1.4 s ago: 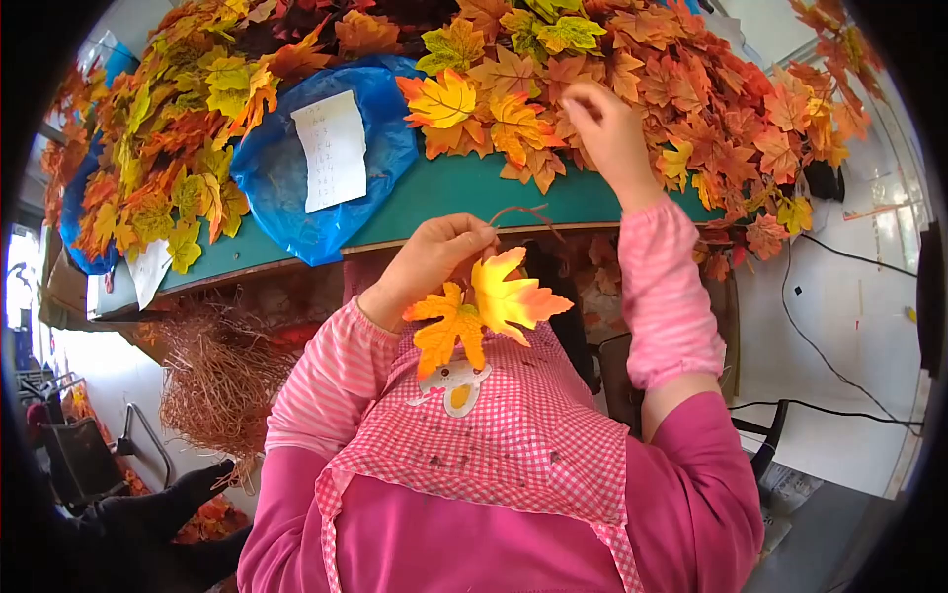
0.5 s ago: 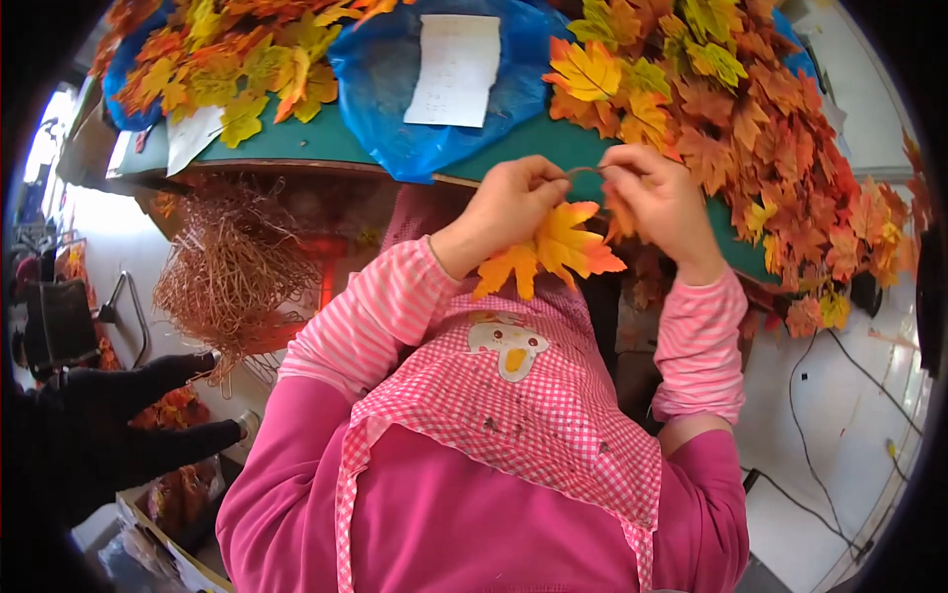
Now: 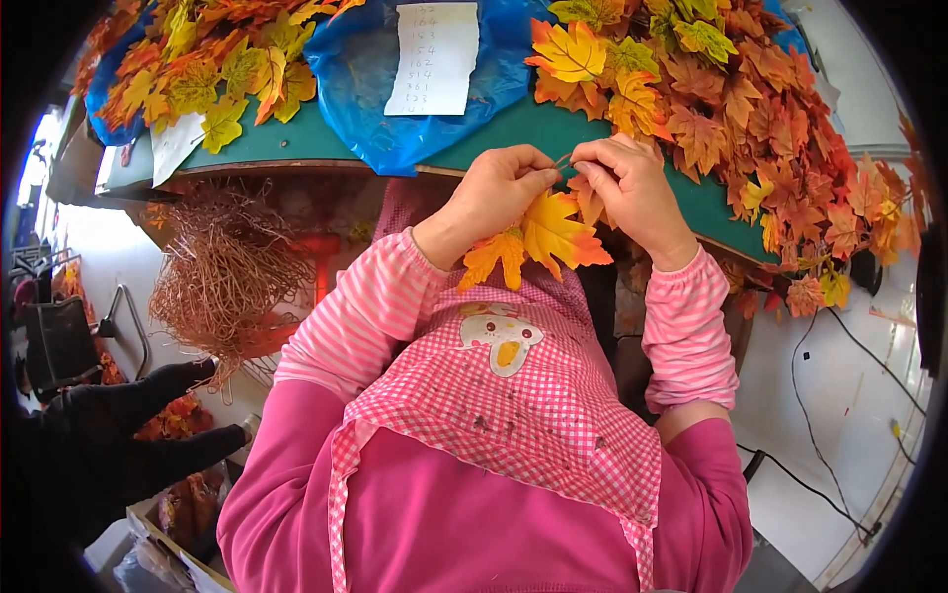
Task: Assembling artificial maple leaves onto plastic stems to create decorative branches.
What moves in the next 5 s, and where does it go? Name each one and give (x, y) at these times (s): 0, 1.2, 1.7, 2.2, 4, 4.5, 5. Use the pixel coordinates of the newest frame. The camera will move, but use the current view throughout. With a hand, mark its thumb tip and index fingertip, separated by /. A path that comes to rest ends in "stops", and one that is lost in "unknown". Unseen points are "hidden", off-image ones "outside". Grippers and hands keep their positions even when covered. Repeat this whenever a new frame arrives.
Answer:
artificial maple leaf branch: (533, 234) (517, 243) (526, 230) (523, 236) (218, 329) (210, 273) (208, 242)
orange-brown maple leaf: (591, 197) (591, 217) (584, 163) (592, 160) hidden hidden hidden
left hand: (553, 172)/(552, 178) (545, 190)/(551, 190) (534, 190)/(537, 177) (542, 194)/(547, 187) unknown
right hand: (587, 164)/(582, 159) (630, 155)/(596, 164) (642, 163)/(630, 142) (644, 157)/(635, 141) (909, 239)/(820, 170) (545, 221)/(545, 212) (553, 251)/(559, 252)

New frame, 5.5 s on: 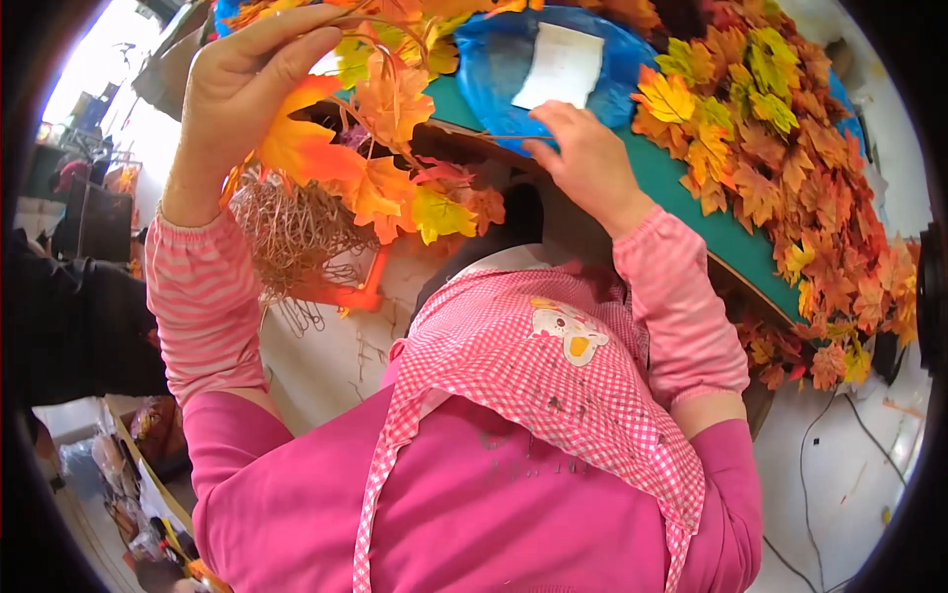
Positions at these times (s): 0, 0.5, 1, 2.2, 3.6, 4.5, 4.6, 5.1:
artificial maple leaf branch: (378, 148) (333, 220) (491, 233) (541, 258) (509, 242) (517, 255) (516, 259) (523, 270)
orange-brown maple leaf: (394, 101) (329, 101) (570, 177) (579, 215) (583, 217) stops
left hand: (307, 44)/(329, 12) (280, 134)/(298, 124) (525, 198)/(530, 186) (555, 244)/(552, 236) (487, 195)/(493, 191) (526, 214)/(531, 204) (518, 235)/(524, 224) (572, 237)/(576, 219)
right hand: (536, 141)/(537, 121) (675, 298)/(672, 290) (561, 226)/(560, 218) (593, 269)/(590, 249) (597, 259)/(592, 233) (598, 254)/(599, 213) (598, 252)/(600, 213) (596, 257)/(595, 224)

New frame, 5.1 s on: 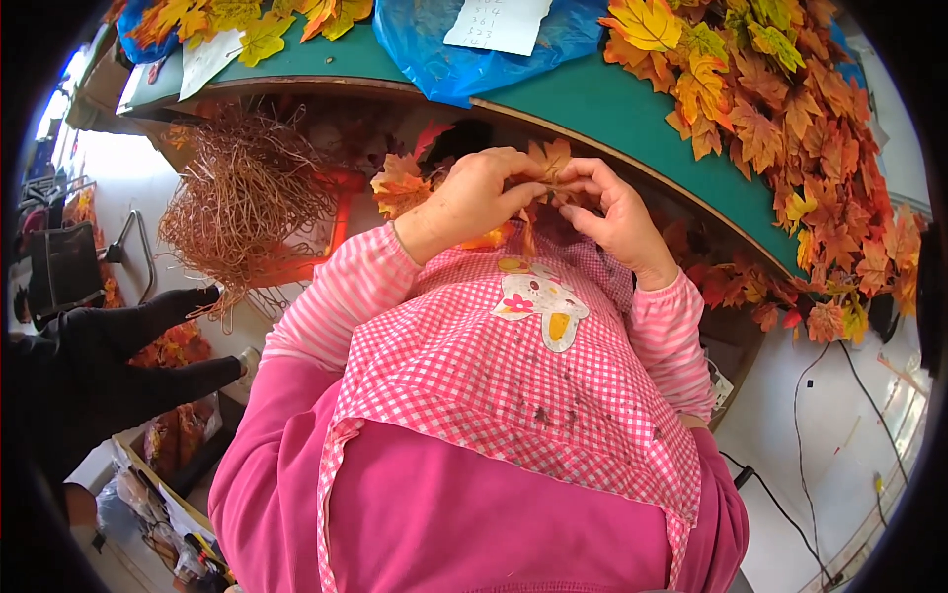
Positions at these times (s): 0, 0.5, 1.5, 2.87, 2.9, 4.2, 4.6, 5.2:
artificial maple leaf branch: (481, 234) (418, 194) (465, 201) (440, 183) (441, 185) (429, 192) stops
orange-brown maple leaf: (552, 166) (532, 150) hidden hidden hidden hidden hidden hidden
red maple leaf: hidden hidden hidden outside outside outside (641, 241) (620, 208)
left hand: (536, 190)/(539, 168) (540, 185)/(538, 163) (551, 190)/(552, 184) (549, 199)/(550, 193) (549, 200)/(550, 195) (549, 218)/(554, 210) (562, 169)/(566, 166) (566, 165)/(569, 161)
right hand: (567, 211)/(563, 171) (575, 205)/(577, 190) (581, 194)/(579, 188) outside outside unknown

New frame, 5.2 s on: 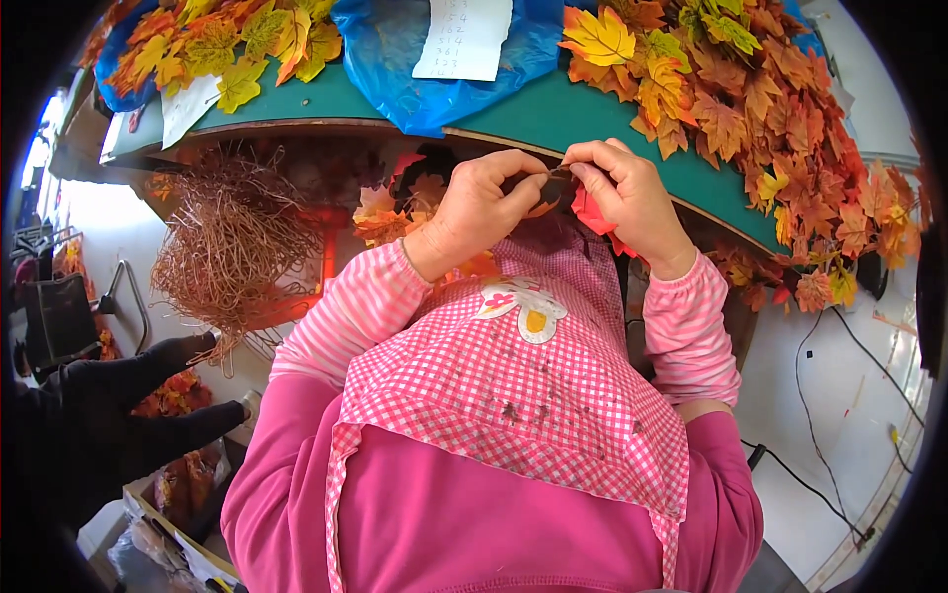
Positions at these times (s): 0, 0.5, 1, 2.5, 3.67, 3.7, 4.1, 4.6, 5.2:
artificial maple leaf branch: (415, 225) (409, 211) (406, 214) (446, 220) (462, 209) (462, 208) (458, 206) (466, 207) (457, 221)
red maple leaf: (595, 215) (581, 215) (561, 231) (578, 277) (533, 271) (533, 270) (534, 265) (540, 265) (539, 285)
orange-brown maple leaf: hidden hidden hidden hidden hidden hidden hidden (770, 120) (724, 91)
left hand: (539, 182)/(542, 177) (539, 179)/(540, 177) (531, 189)/(530, 195) (576, 197)/(584, 184) (569, 220)/(578, 216) (570, 220)/(578, 216) (568, 221)/(575, 215) (574, 225)/(582, 219) (577, 242)/(584, 235)
right hand: (580, 166)/(572, 158) (570, 172)/(564, 163) (556, 194)/(550, 185) (593, 201)/(594, 174) (805, 151)/(806, 154) (806, 151)/(806, 152) (804, 149)/(808, 148) (812, 121)/(815, 128) (740, 113)/(744, 129)

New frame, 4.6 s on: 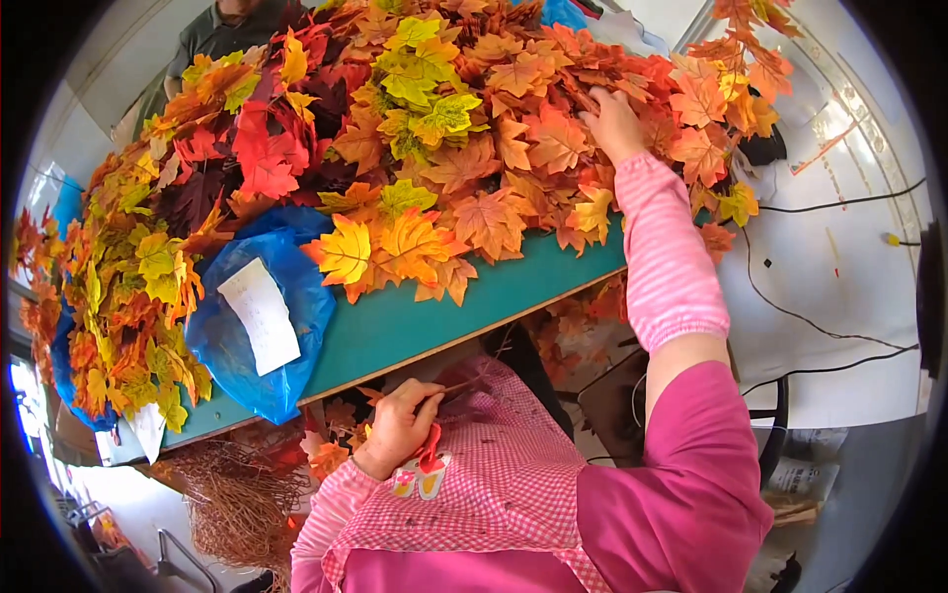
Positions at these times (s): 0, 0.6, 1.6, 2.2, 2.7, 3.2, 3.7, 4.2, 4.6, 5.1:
artificial maple leaf branch: (351, 440) (353, 452) (336, 457) (320, 462) (322, 457) (315, 459) (323, 458) (366, 464) (375, 474) (336, 462)
red maple leaf: (430, 445) (438, 459) (438, 469) (426, 436) (419, 426) (417, 428) (420, 429) (419, 445) (418, 493) (408, 478)
orange-brown maple leaf: (558, 136) (495, 161) (463, 391) (448, 367) (438, 371) (436, 380) (438, 381) (440, 406) (441, 425) (433, 404)
left hand: (438, 398)/(440, 389) (447, 410)/(449, 400) (444, 421)/(445, 410) (383, 386)/(380, 376) (371, 379)/(368, 375) (374, 380)/(371, 377) (377, 381)/(375, 376) (375, 380)/(390, 388) (403, 425)/(402, 424) (398, 411)/(392, 401)
right hand: (592, 96)/(602, 97) (516, 174)/(534, 178) (433, 394)/(435, 383) (407, 342)/(404, 340) (386, 353)/(381, 355) (387, 361)/(379, 362) (393, 359)/(385, 358) (400, 388)/(391, 381) (425, 382)/(420, 383) (432, 391)/(422, 384)

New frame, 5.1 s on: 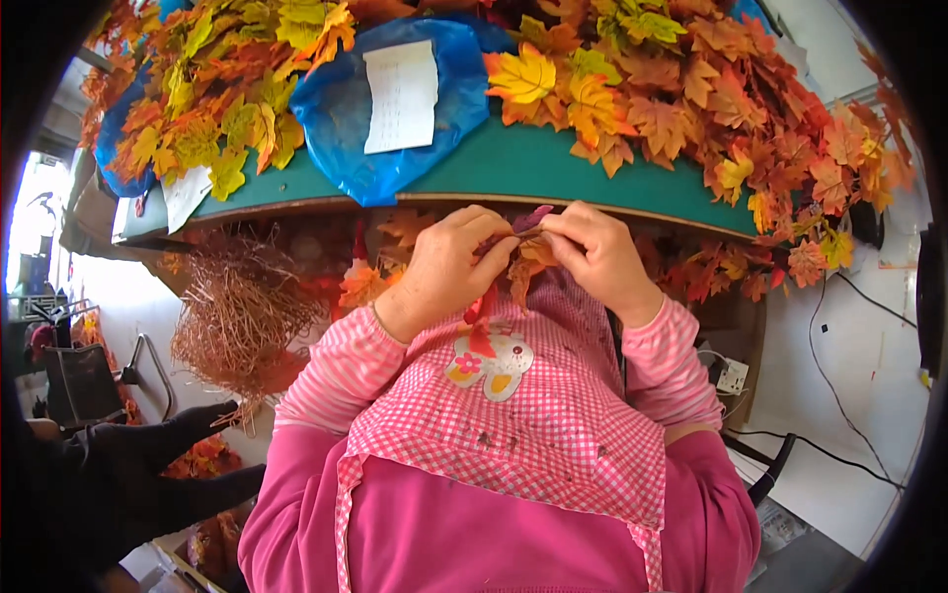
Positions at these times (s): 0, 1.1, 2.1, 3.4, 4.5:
artificial maple leaf branch: (407, 274) (397, 276) (464, 271) (457, 287) (455, 293)
orange-brown maple leaf: (529, 264) (511, 279) (503, 272) (501, 269) (489, 287)
pale orange maple leaf: hidden hidden (461, 153) (556, 226) (548, 225)
left hand: (508, 245)/(507, 232) (505, 236)/(504, 228) (507, 217)/(509, 214) (503, 210)/(505, 199) (507, 215)/(507, 203)
right hand: (553, 240)/(547, 228) outside (541, 188)/(536, 176) (551, 179)/(541, 180) (539, 191)/(531, 193)

